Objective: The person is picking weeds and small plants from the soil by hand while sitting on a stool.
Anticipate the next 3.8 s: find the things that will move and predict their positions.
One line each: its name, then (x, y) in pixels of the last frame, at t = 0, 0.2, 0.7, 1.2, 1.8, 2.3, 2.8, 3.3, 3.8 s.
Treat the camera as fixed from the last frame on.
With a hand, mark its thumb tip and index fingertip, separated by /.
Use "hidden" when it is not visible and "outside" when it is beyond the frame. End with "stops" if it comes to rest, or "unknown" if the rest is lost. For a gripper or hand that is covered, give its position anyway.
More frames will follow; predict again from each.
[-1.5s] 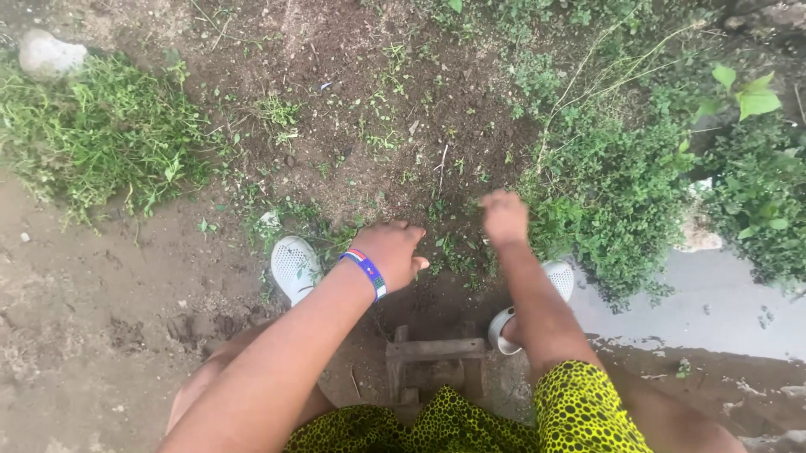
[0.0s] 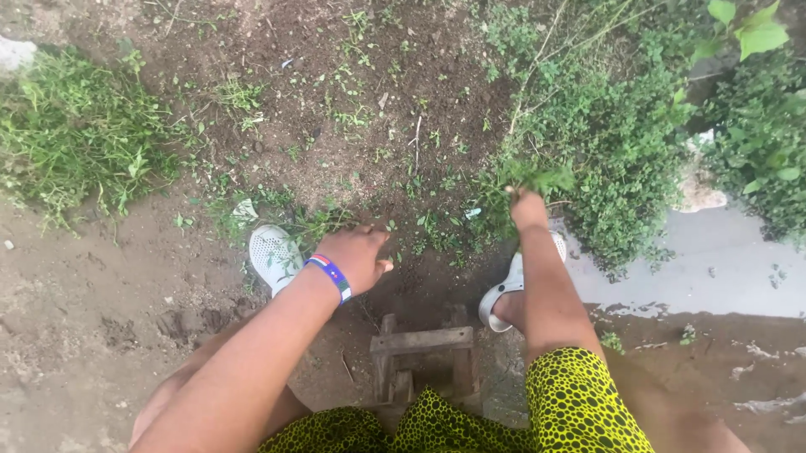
leafy green weed clump with roots: (531, 179) (515, 190) (507, 187) (504, 238) (416, 244) (398, 255) (392, 284) (382, 289) (370, 279)
left hand: (387, 266)/(383, 236) (388, 268)/(384, 239) (391, 259)/(386, 228) (441, 259)/(439, 233) (386, 200)/(395, 189) (377, 203)/(379, 191) (384, 221)/(394, 200) (366, 192)/(366, 176) (360, 194)/(360, 192)
right hand: (514, 192)/(518, 196) (506, 204)/(507, 205) (506, 201)/(504, 202) (516, 191)/(522, 184) (449, 249)/(429, 221) (483, 205)/(474, 187) (402, 246)/(403, 251) (396, 256)/(403, 251) (399, 238)/(425, 231)

